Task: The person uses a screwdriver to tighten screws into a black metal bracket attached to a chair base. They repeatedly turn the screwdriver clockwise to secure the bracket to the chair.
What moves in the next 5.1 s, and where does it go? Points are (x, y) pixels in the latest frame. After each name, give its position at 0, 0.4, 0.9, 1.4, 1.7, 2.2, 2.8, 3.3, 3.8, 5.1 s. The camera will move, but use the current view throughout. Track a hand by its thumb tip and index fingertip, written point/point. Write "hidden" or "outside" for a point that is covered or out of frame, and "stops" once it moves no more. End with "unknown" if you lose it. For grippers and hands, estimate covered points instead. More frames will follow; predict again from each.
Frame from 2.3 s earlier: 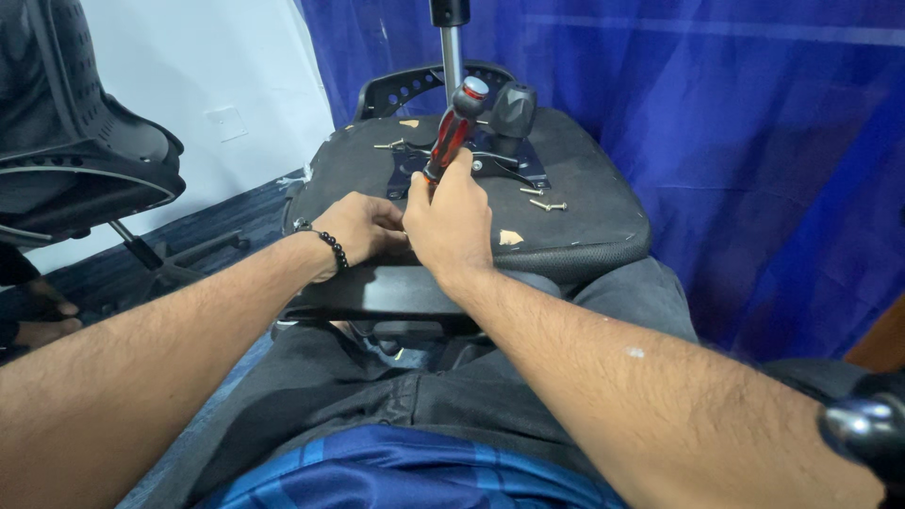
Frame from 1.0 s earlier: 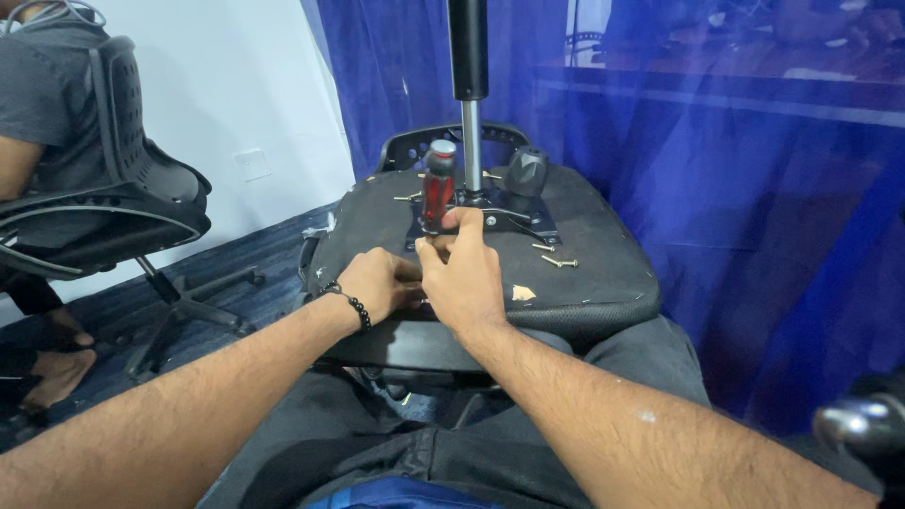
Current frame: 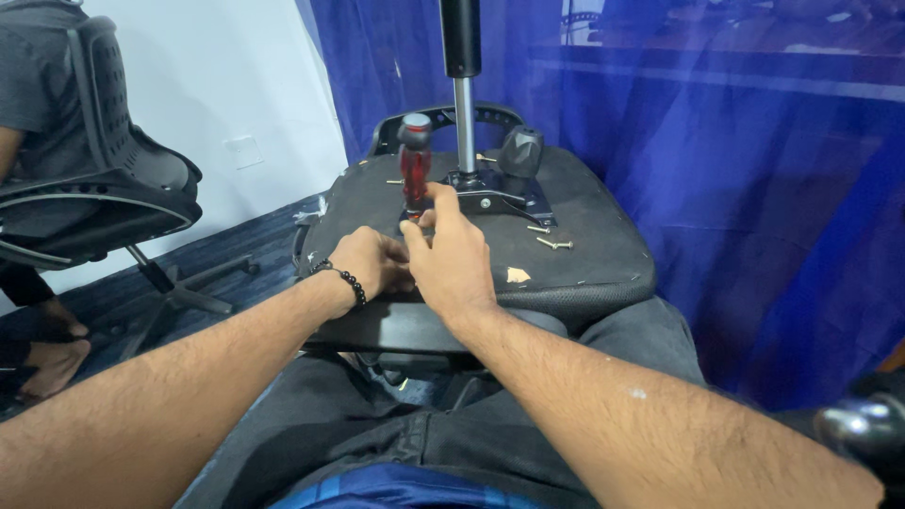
red and black screwdriver: (414, 191) (434, 189) (429, 198) (427, 194) (433, 198) (407, 212) (417, 191) (405, 185) (401, 190) (420, 196)
right hand: (406, 228)/(426, 190) (421, 224)/(438, 196) (415, 231)/(436, 206) (410, 225)/(428, 215) (412, 233)/(436, 195) (403, 241)/(413, 218) (400, 234)/(423, 208) (408, 234)/(414, 235) (400, 228)/(411, 233) (410, 228)/(419, 208)

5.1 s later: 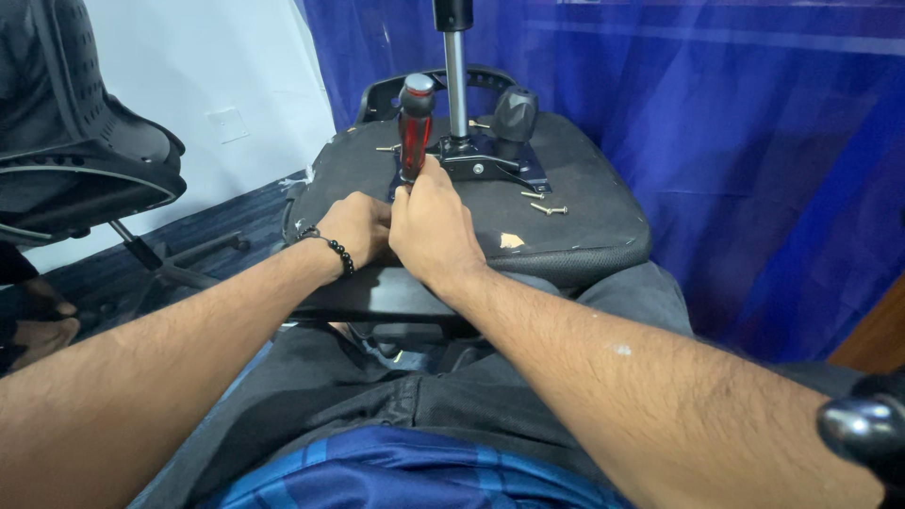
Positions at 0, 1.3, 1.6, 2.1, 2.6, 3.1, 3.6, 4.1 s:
red and black screwdriver: (412, 157) (405, 157) (406, 155) (404, 152) (405, 155) (380, 154) (395, 147) (385, 148)
right hand: (401, 191)/(411, 170) (399, 193)/(416, 162) (396, 194)/(416, 159) (398, 194)/(418, 160) (395, 192)/(412, 151) (388, 198)/(404, 202) (395, 191)/(400, 187) (392, 195)/(395, 191)

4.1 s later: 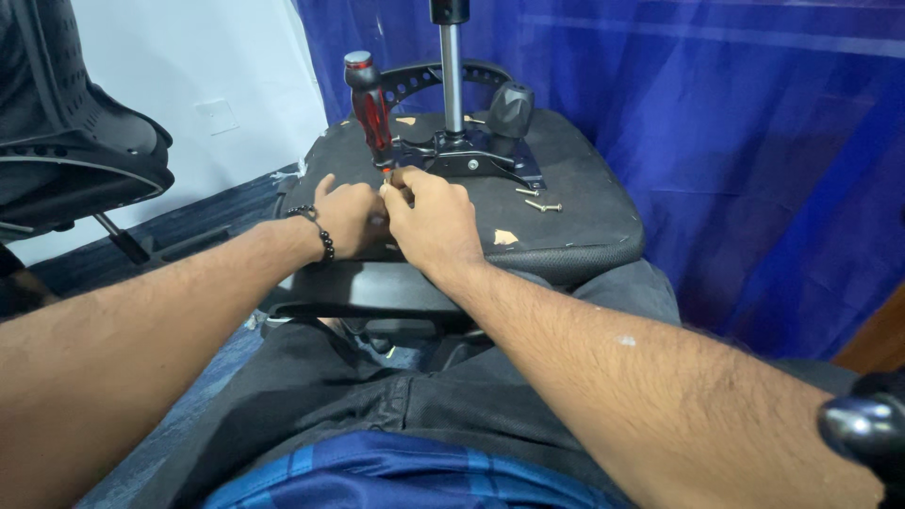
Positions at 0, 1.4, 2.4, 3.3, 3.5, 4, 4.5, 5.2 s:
red and black screwdriver: (379, 143) (403, 143) (371, 152) (411, 141) (409, 144) (402, 145) (371, 149) (375, 148)
left hand: (392, 233)/(388, 229) (393, 226)/(405, 224) (397, 228)/(401, 227) (397, 230)/(400, 228) (398, 230)/(402, 230) (395, 230)/(408, 229) (396, 228)/(403, 227) (397, 232)/(400, 232)
right hand: (386, 191)/(389, 186) (396, 183)/(404, 188) (382, 196)/(393, 195) (397, 180)/(414, 197) (395, 181)/(412, 188) (394, 188)/(410, 147) (386, 197)/(402, 192) (382, 193)/(396, 193)

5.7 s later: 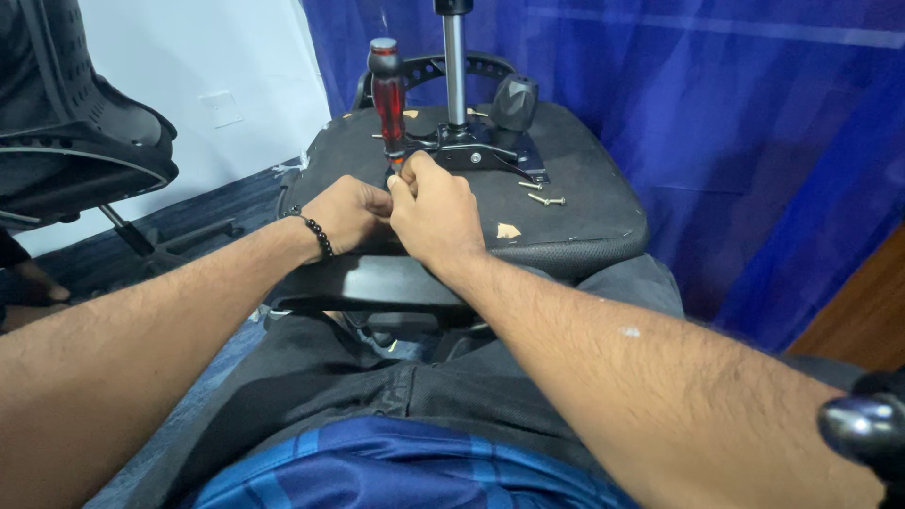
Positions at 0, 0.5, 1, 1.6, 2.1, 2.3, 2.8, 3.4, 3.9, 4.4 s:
red and black screwdriver: (393, 134) (403, 130) (425, 125) (429, 125) (427, 128) (428, 124) (430, 127) (409, 132) stops
left hand: (397, 228)/(404, 220) (398, 226)/(402, 220) (375, 195)/(389, 190) (337, 186)/(338, 163) (363, 179)/(355, 199) (358, 143)/(332, 143) (358, 128)/(363, 124) (404, 233)/(404, 216) (393, 221)/(404, 209) (399, 225)/(402, 211)
right hand: (392, 179)/(402, 184) (402, 169)/(410, 168) (414, 168)/(423, 170) (415, 169)/(423, 173) (413, 171)/(423, 175) (413, 168)/(423, 172) (416, 167)/(425, 166) (405, 174)/(413, 174) stops

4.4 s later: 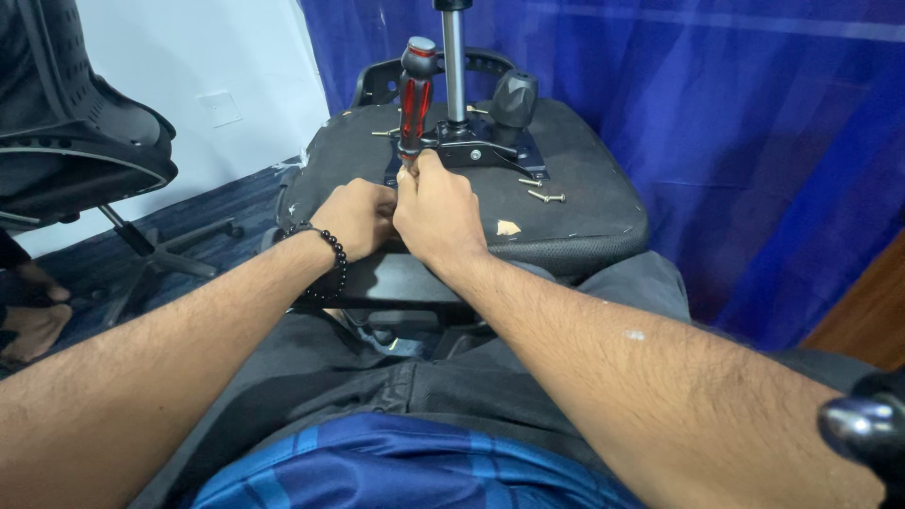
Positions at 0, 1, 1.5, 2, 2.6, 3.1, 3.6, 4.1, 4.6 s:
red and black screwdriver: (410, 131) (417, 131) (416, 132) (413, 128) (406, 129) (395, 133) (408, 137) (389, 142) (390, 144)
right hand: (404, 173)/(411, 176) (404, 174)/(413, 183) (402, 177)/(414, 185) (406, 173)/(415, 175) (401, 174)/(409, 176) (396, 178)/(403, 175) (390, 176)/(411, 188) (387, 181)/(391, 191) (392, 186)/(406, 161)

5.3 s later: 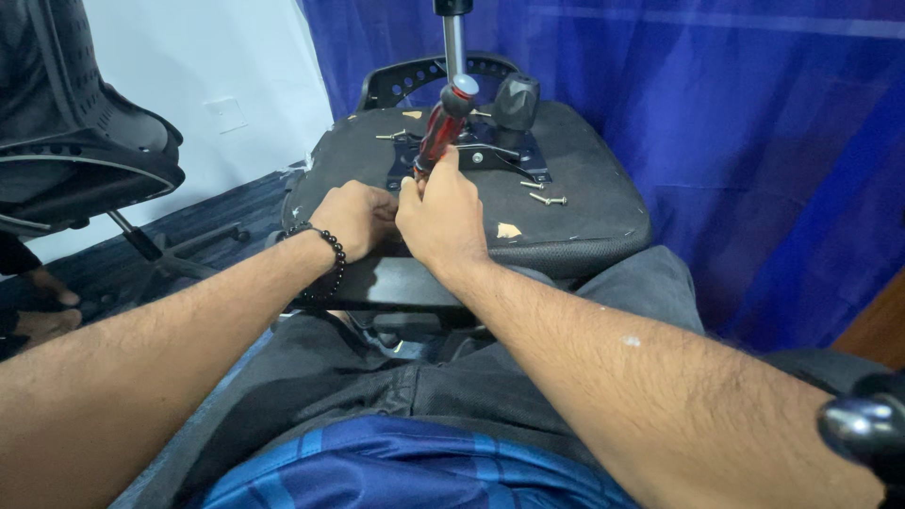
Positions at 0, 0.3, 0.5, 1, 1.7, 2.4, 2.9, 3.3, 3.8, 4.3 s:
red and black screwdriver: (431, 151) (429, 149) (426, 151) (426, 146) (402, 150) (378, 140) (392, 134) (368, 139) (375, 137) (397, 134)
right hand: (407, 183)/(430, 165) (406, 187)/(426, 173) (406, 189)/(424, 170) (407, 182)/(424, 162) (392, 189)/(405, 178) (384, 185)/(395, 183) (395, 180)/(395, 178) (385, 183)/(389, 181) (387, 182)/(395, 181) (397, 178)/(406, 184)

